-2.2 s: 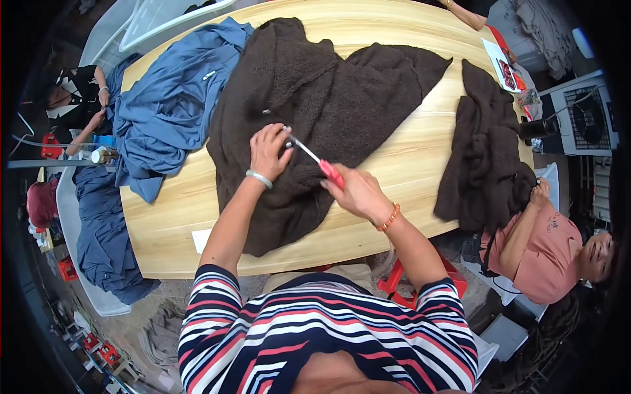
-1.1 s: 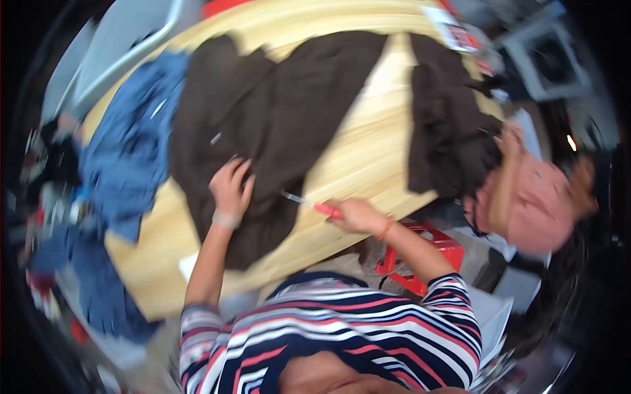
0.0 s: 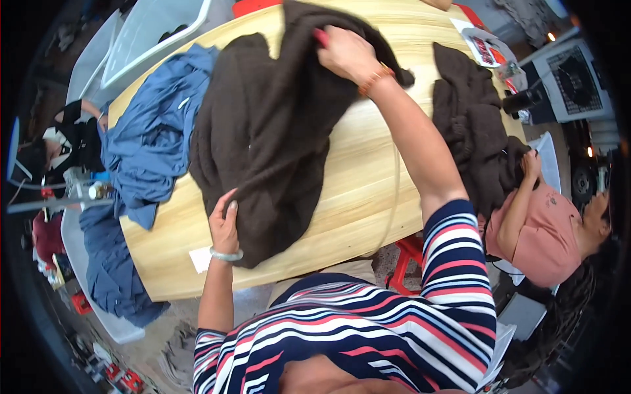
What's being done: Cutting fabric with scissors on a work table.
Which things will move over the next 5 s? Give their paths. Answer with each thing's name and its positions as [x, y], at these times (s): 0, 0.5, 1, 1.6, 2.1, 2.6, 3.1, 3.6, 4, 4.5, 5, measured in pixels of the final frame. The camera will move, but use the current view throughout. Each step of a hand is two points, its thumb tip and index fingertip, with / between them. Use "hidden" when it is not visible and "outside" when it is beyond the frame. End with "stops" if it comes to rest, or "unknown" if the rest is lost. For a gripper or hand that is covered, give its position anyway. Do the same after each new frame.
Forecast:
red-handled tool with metal tip and hose: [321, 37] [363, 127] [351, 171] [305, 190] [330, 147] [321, 159] [309, 127] [313, 134] [287, 143] [289, 142] [291, 147]
dark brown knit cardigan: [286, 128] [257, 138] [262, 138] [263, 140] [256, 137] [253, 140] [255, 136] [257, 135] [250, 139] stops
left hand: [235, 204]/[237, 191] [258, 212]/[253, 190] [262, 148]/[260, 138] [258, 168]/[256, 158] [248, 169]/[231, 152] [236, 123]/[240, 119] [245, 135]/[235, 125] [216, 106]/[218, 102] [237, 119]/[235, 113] [234, 121]/[232, 114] [212, 118]/[210, 108]
right hand: [328, 56]/[335, 51] [359, 141]/[361, 133] [355, 185]/[352, 166] [315, 198]/[312, 183] [330, 162]/[330, 143] [328, 173]/[325, 154] [308, 142]/[308, 127] [316, 151]/[313, 132] [297, 156]/[297, 141] [298, 156]/[300, 141] [302, 160]/[299, 143]

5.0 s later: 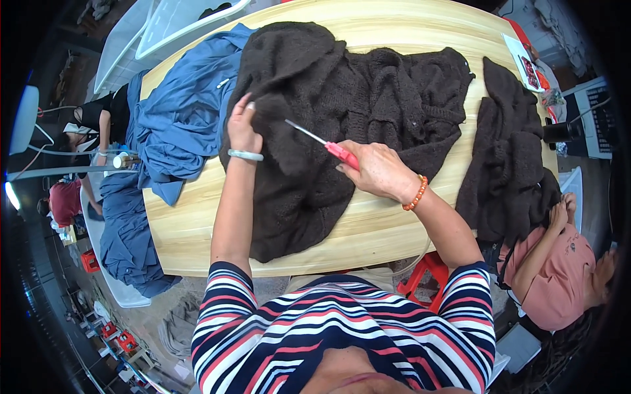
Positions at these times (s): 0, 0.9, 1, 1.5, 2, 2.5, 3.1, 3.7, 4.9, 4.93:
red-handled tool with metal tip and hose: [334, 149] [334, 170] [343, 161] [337, 195] [331, 173] [342, 222] [428, 233] [485, 238] [407, 195] [394, 202]
dark brown knit cardigan: [294, 133] [292, 129] [291, 130] [291, 129] [290, 136] [281, 136] [459, 89] [508, 168] stops
dark brown knit cardigan: [409, 103] [409, 103] [409, 103] [409, 103] [409, 103] [409, 103] [409, 103] [403, 114] [355, 141] [348, 141]
left hand: [252, 105]/[251, 94] [258, 114]/[262, 112] [271, 124]/[271, 123] [285, 145]/[286, 141] [278, 159]/[275, 156] [258, 185]/[252, 172] [512, 230]/[515, 210] [387, 159]/[396, 142] [197, 97]/[182, 95] [207, 104]/[190, 102]
right hand: [344, 165]/[343, 146] [344, 187]/[341, 169] [350, 182]/[348, 164] [352, 204]/[353, 190] [344, 187]/[341, 171] [349, 233]/[345, 216] [465, 157]/[464, 141] [477, 241]/[484, 228] [409, 202]/[405, 176] [397, 209]/[393, 186]

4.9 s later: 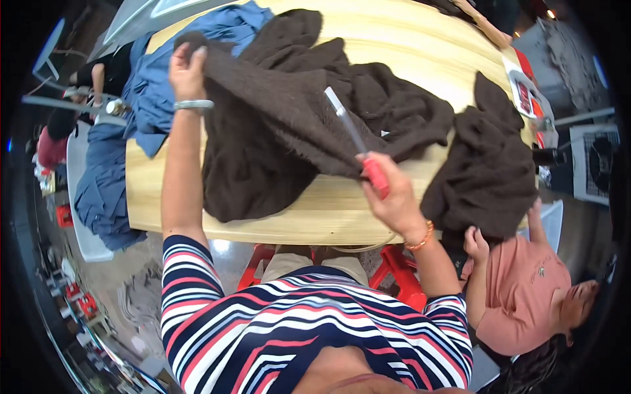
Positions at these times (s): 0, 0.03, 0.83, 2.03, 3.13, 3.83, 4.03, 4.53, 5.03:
red-handled tool with metal tip and hose: [370, 165] [357, 171] [336, 194] [306, 196] [316, 177] [430, 225] [399, 205] [384, 173] [353, 165]
dark brown knit cardigan: [330, 113] [324, 113] [318, 130] [308, 131] [337, 120] [339, 120] [322, 109] [287, 102] [276, 115]
left hand: [199, 48]/[187, 45] [206, 57]/[192, 54] [279, 166]/[280, 156] [261, 164]/[261, 160] [182, 142]/[186, 136] [376, 150]/[382, 133] [353, 122]/[354, 115] [255, 78]/[253, 61] [247, 113]/[258, 90]
right hand: [371, 174]/[370, 146] [358, 180]/[357, 154] [334, 209]/[333, 191] [313, 208]/[315, 196] [317, 193]/[318, 177] [421, 233]/[427, 219] [398, 220]/[402, 206] [372, 187]/[376, 166] [346, 177]/[351, 160]

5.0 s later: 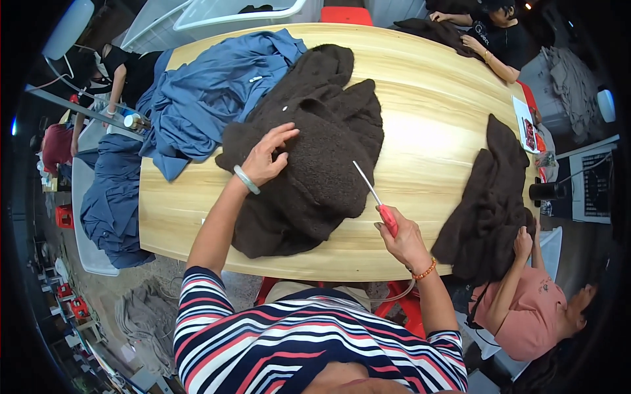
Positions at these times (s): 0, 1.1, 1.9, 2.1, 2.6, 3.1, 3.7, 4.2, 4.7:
red-handled tool with metal tip and hose: [385, 213] [374, 203] [332, 215] [346, 202] [361, 190] [332, 228] [376, 231] [365, 247] [371, 229]
dark brown knit cardigan: [306, 158] [299, 172] [295, 168] [296, 166] [292, 171] [299, 171] [299, 182] [303, 173] [306, 172]
left hand: [282, 157]/[293, 134] [284, 167]/[279, 150] [299, 157]/[297, 155] [298, 154]/[295, 148] [306, 149]/[306, 138] [284, 184]/[278, 164] [312, 210]/[312, 205] [317, 192]/[319, 185] [310, 200]/[314, 186]
right hand: [378, 224]/[382, 207] [369, 217]/[369, 200] [341, 230]/[341, 217] [344, 221]/[347, 208] [353, 212]/[359, 196] [342, 243]/[341, 228] [374, 245]/[376, 229] [371, 260]/[372, 248] [375, 246]/[376, 233]

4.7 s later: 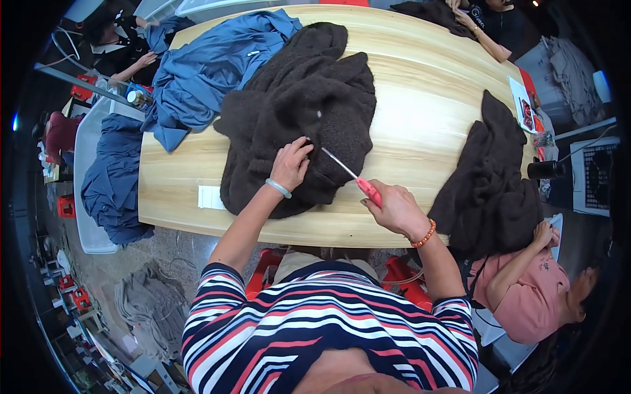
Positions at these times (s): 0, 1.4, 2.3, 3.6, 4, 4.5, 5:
red-handled tool with metal tip and hose: [364, 185] [468, 232] [319, 164] [352, 200] [340, 167] [358, 170] [349, 143]
dark brown knit cardigan: [301, 128] [516, 184] [487, 169] stops
dark brown knit cardigan: [315, 51] [315, 51] [298, 117] [302, 123] [299, 125] [291, 131] [314, 154]
left hand: [305, 161]/[309, 145] [472, 203]/[463, 200] [301, 134]/[307, 120] [319, 163]/[321, 150] [305, 148]/[303, 140] [339, 166]/[338, 156] [341, 208]/[337, 198]
right hand: [368, 202]/[369, 190] [460, 235]/[468, 224] [325, 173]/[331, 164] [354, 213]/[358, 204] [344, 180]/[350, 175] [361, 190]/[356, 174] [343, 168]/[360, 138]

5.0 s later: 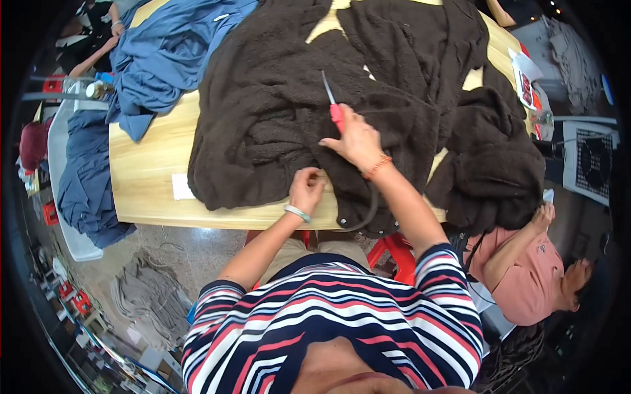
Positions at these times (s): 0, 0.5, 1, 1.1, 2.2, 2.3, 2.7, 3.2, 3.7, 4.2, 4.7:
red-handled tool with metal tip and hose: [336, 113] [422, 78] [436, 150] [402, 143] [470, 143] [459, 132] [434, 172] [396, 203] [413, 193] [418, 184] [415, 175]
dark brown knit cardigan: [296, 128] [300, 115] [301, 121] [299, 121] [310, 126] [311, 120] [313, 124] [316, 123] [301, 122] [314, 123] [317, 124]
left hand: [329, 185]/[324, 173] [356, 150]/[365, 137] [348, 222]/[342, 212] [336, 215]/[331, 206] [339, 192]/[339, 181] [352, 176]/[349, 161] [374, 152]/[367, 143] [360, 151]/[361, 149] [378, 146]/[372, 141] [378, 134]/[372, 127] [377, 133]/[377, 133]
right hand: [331, 142]/[349, 108] [400, 104]/[404, 89] [422, 163]/[434, 143] [387, 163]/[398, 135] [458, 153]/[470, 146] [448, 143]/[458, 136] [425, 180]/[432, 172] [398, 215]/[404, 205] [411, 202]/[415, 192] [413, 194]/[416, 181] [411, 190]/[417, 184]

